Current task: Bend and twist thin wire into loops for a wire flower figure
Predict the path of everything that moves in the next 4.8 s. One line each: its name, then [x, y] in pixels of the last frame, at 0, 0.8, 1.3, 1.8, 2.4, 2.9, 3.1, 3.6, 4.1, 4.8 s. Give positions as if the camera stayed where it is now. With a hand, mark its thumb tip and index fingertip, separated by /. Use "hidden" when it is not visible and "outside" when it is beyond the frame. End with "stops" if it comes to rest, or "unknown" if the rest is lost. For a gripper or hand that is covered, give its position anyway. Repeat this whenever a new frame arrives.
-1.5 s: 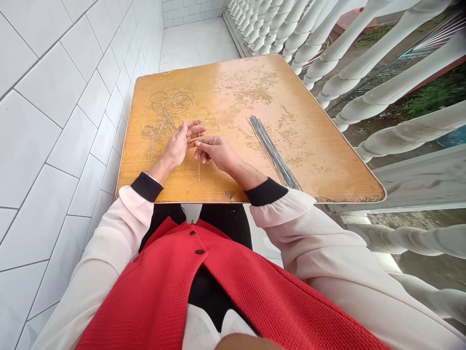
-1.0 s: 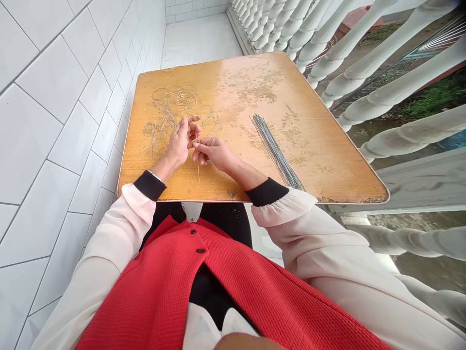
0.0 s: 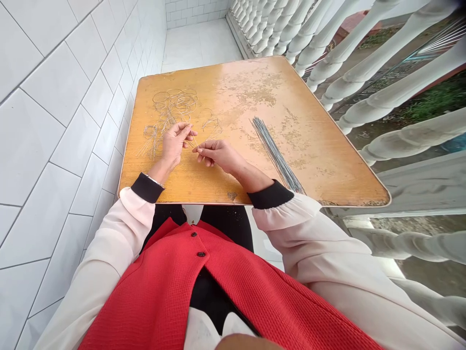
thin silver wire: [195, 142] [201, 142] [202, 141] [203, 142] [202, 144] [202, 141] [202, 141] [204, 142] [203, 141] [208, 141]
left hand: [192, 124]/[192, 127] [197, 129]/[198, 133] [196, 134]/[198, 137] [197, 137]/[199, 138] [194, 146]/[199, 143] [189, 139]/[192, 135] [190, 140]/[193, 135] [191, 139]/[193, 134] [190, 138]/[193, 132] [210, 153]/[211, 149]
right hand: [195, 152]/[194, 154] [207, 145]/[202, 150] [209, 143]/[204, 148] [209, 146]/[206, 150] [205, 149]/[205, 153] [207, 147]/[207, 146] [209, 142]/[209, 146] [224, 127]/[220, 131] [267, 104]/[261, 102] [206, 133]/[210, 139]

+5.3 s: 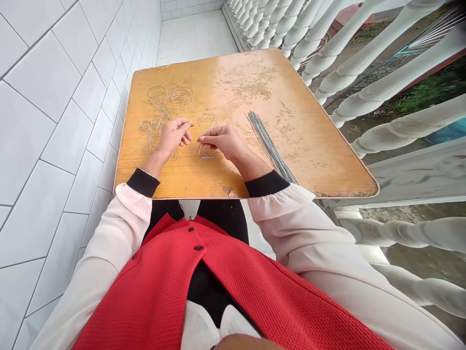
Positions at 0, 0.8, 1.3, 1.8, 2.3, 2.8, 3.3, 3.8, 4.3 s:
left hand: [192, 119]/[194, 127] [195, 124]/[196, 134] [190, 127]/[191, 126] [189, 127]/[190, 124] [189, 120]/[190, 124] [188, 124]/[186, 124] [185, 116]/[189, 123] [202, 145]/[201, 146] [199, 140]/[201, 141]
right hand: [192, 140]/[202, 143] [199, 131]/[205, 138] [196, 137]/[203, 142] [195, 137]/[201, 142] [199, 137]/[202, 141] [194, 140]/[201, 143] [195, 138]/[201, 141] [197, 134]/[203, 139] [200, 129]/[203, 134]

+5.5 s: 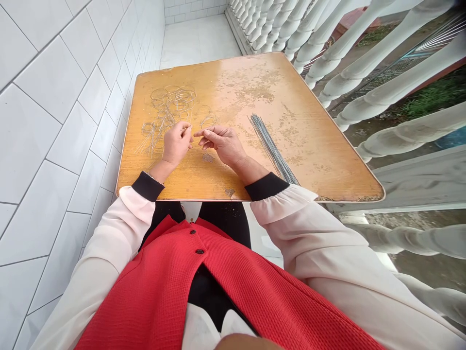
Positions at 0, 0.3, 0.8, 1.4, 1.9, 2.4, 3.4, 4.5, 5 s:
thin silver wire: [194, 128] [194, 126] [193, 128] [200, 132] [202, 132] [202, 132] [201, 134] [201, 131] [205, 138]
left hand: [190, 127]/[193, 130] [187, 128]/[192, 129] [186, 130]/[190, 130] [193, 126]/[193, 130] [188, 127]/[191, 128] [187, 127]/[189, 128] [190, 128]/[191, 128] [184, 125]/[186, 122] [195, 132]/[197, 133]
right hand: [197, 129]/[198, 137] [201, 129]/[201, 132] [199, 131]/[200, 138] [206, 130]/[207, 130] [206, 131]/[208, 130] [206, 133]/[207, 129] [206, 131]/[208, 134] [232, 110]/[228, 118] [206, 137]/[211, 140]

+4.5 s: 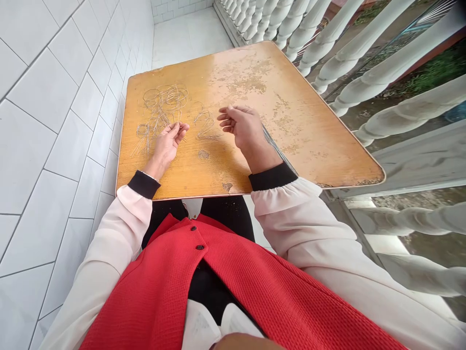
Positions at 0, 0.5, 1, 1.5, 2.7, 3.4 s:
thin silver wire: [195, 129] [199, 135] [202, 136] [204, 139] [197, 133] [196, 134]
left hand: [177, 125]/[180, 122] [189, 131]/[191, 131] [197, 138]/[197, 140] [202, 140]/[201, 143] [188, 128]/[188, 130] [191, 130]/[190, 133]
right hand: [224, 106]/[221, 114] [201, 134]/[206, 137] [210, 108]/[209, 115] [215, 108]/[210, 108] [198, 125]/[202, 128] [199, 128]/[203, 130]

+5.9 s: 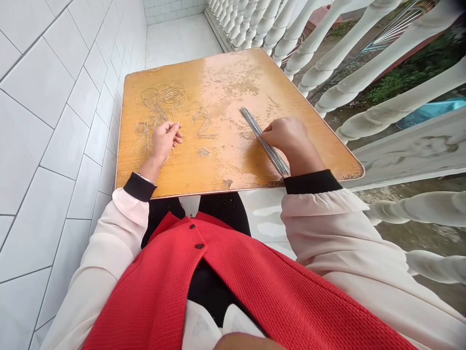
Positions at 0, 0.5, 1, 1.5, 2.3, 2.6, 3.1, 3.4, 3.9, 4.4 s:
thin silver wire: hidden hidden hidden [191, 137] [187, 120] [184, 119] [188, 115] [189, 116] [183, 117] [184, 123]
left hand: [178, 123]/[180, 129] [178, 124]/[180, 130] [178, 125]/[181, 129] [172, 125]/[180, 122] [177, 124]/[179, 128] [178, 121]/[177, 125] [182, 119]/[183, 122] [181, 120]/[183, 121] [174, 117]/[177, 119] [176, 120]/[178, 118]

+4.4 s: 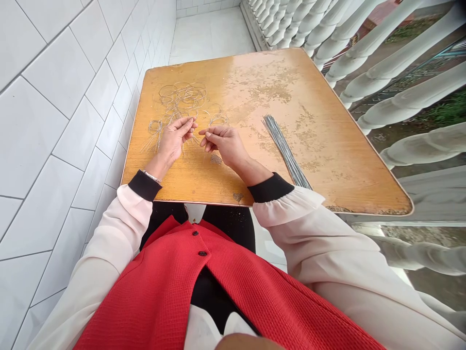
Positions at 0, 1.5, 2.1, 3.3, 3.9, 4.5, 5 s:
thin silver wire: [199, 124] [209, 136] [202, 133] [203, 124] stops
left hand: [191, 120]/[194, 119] [196, 133]/[203, 138] [193, 135]/[193, 138] [193, 124]/[198, 121] [188, 119]/[197, 122] [195, 122]/[202, 127] [188, 113]/[195, 123]
right hand: [199, 133]/[199, 136] [212, 123]/[208, 122] [204, 127]/[197, 129] [206, 133]/[201, 131] [206, 136]/[199, 132] [205, 133]/[199, 130] [206, 128]/[201, 128]

